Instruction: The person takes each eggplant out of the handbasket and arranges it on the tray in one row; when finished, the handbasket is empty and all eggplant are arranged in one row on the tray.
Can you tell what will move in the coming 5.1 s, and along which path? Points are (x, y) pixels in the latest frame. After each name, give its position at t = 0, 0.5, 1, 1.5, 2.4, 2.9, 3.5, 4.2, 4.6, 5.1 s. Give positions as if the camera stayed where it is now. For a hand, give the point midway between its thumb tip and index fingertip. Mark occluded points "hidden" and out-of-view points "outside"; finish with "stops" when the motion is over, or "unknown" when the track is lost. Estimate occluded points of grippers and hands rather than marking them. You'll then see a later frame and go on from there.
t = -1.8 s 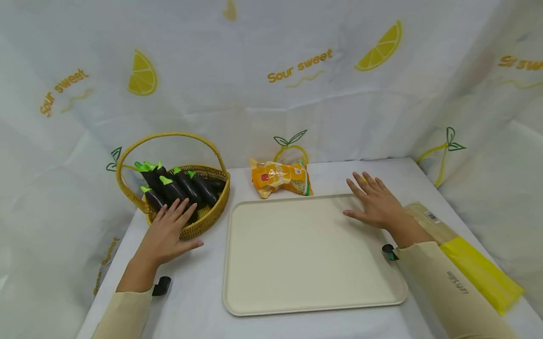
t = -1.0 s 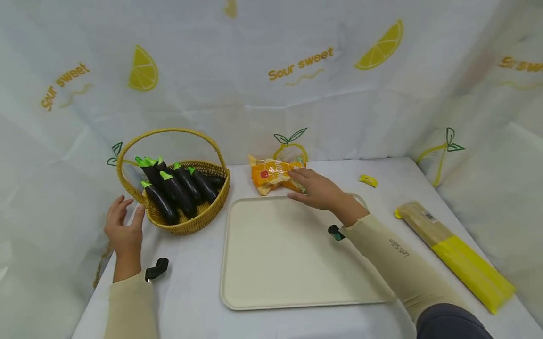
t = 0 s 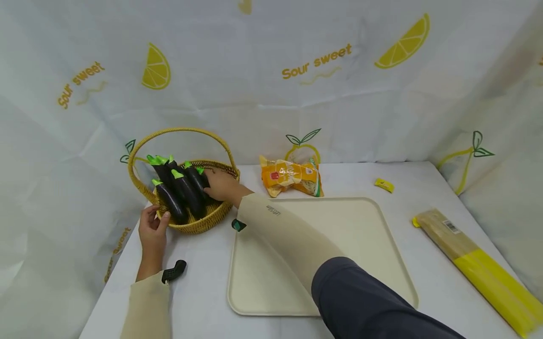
dark eggplant with green stem: (209, 184) (210, 180) (231, 191) (247, 221) (242, 232) stops
dark eggplant with green stem: (189, 196) (189, 196) (189, 196) (189, 196) (189, 196) (189, 196) (189, 195) (198, 183) (220, 183) (256, 205)
right hand: (210, 179) (213, 169) (236, 179) (252, 209) (250, 206) (206, 189) (190, 183) (205, 170) (228, 170) (263, 189)

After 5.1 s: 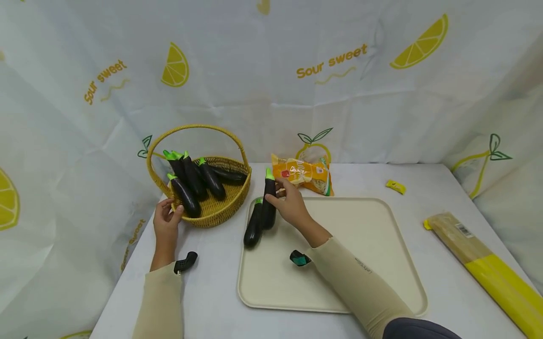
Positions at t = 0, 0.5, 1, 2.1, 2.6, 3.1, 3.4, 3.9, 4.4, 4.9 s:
dark eggplant with green stem: (269, 202) (270, 221) (271, 223) (268, 228) stops
dark eggplant with green stem: (213, 181) (213, 181) (213, 181) (213, 179) (213, 179) (215, 173) (229, 178) (260, 189) (283, 209) (285, 223)
right hand: (274, 187) (276, 203) (275, 205) (215, 173) (216, 175) (220, 169) (232, 175) (265, 187) (288, 203) (289, 215)

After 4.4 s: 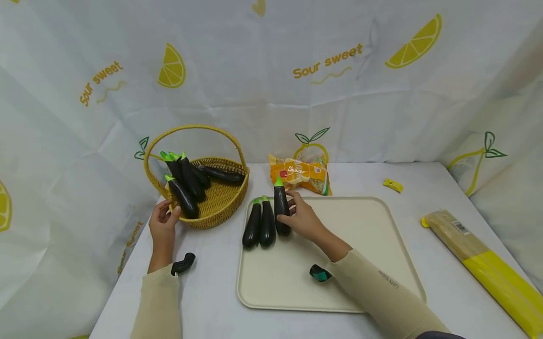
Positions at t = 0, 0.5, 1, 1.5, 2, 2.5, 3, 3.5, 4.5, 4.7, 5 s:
dark eggplant with green stem: (282, 208) (284, 222) (284, 224) (280, 213) stops
dark eggplant with green stem: (183, 198) (183, 198) (183, 198) (183, 198) (183, 198) (183, 198) (182, 198) (183, 200) (236, 183) (258, 188) (287, 197)
right hand: (286, 203) (288, 214) (290, 207) (251, 186) (198, 191) (186, 192) (187, 191) (187, 194) (241, 175) (263, 179) (291, 188)

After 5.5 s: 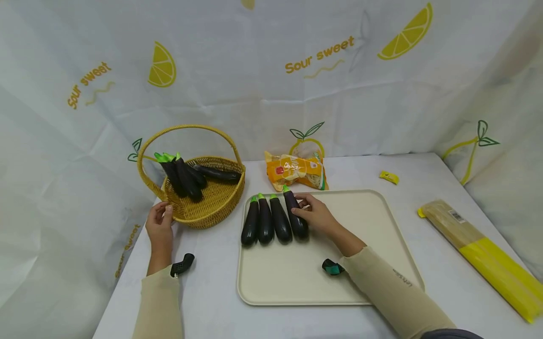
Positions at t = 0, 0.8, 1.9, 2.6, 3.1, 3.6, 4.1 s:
dark eggplant with green stem: (295, 215) (300, 221) (296, 225) (291, 227) stops
right hand: (299, 203) (300, 202) (295, 199) (219, 176) (216, 172) (218, 171) (216, 165)

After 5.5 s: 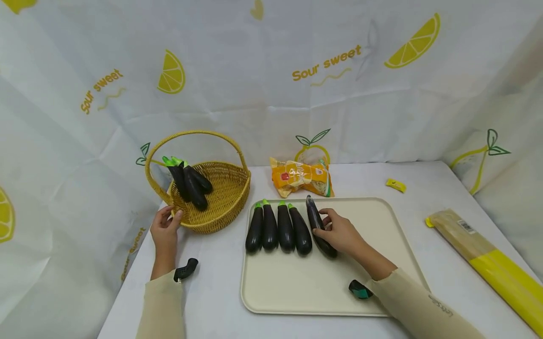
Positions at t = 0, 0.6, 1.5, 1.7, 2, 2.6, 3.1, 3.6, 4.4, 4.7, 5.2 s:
dark eggplant with dark stem: (320, 228) (325, 231) (310, 232) (310, 231) (311, 219) stops
dark eggplant with green stem: (194, 189) (194, 189) (194, 189) (194, 189) (194, 189) (194, 189) (194, 189) (196, 188) (199, 186) (232, 182) (318, 201)
right hand: (322, 221) (319, 208) (315, 214) (312, 210) (271, 218) (246, 240) (212, 199) (192, 168) (196, 164) (228, 158) (314, 173)

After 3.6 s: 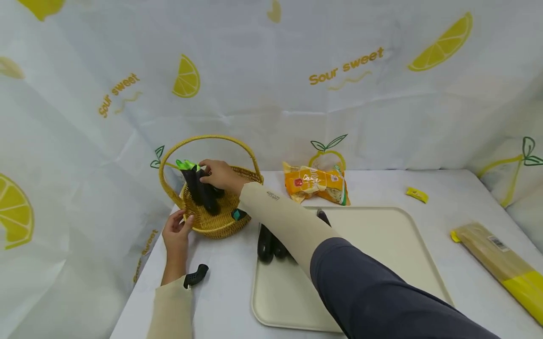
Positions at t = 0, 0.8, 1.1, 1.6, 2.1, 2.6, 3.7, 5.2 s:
dark eggplant with green stem: (208, 192) (211, 191) (244, 188) (334, 211) (365, 238) (351, 240) (369, 230) (369, 230)
dark eggplant with green stem: (216, 186) (216, 186) (216, 186) (216, 186) (216, 186) (216, 186) (216, 186) (210, 177)
right hand: (204, 172) (209, 168) (241, 163) (330, 180) (361, 206) (346, 213) (255, 189) (214, 182)

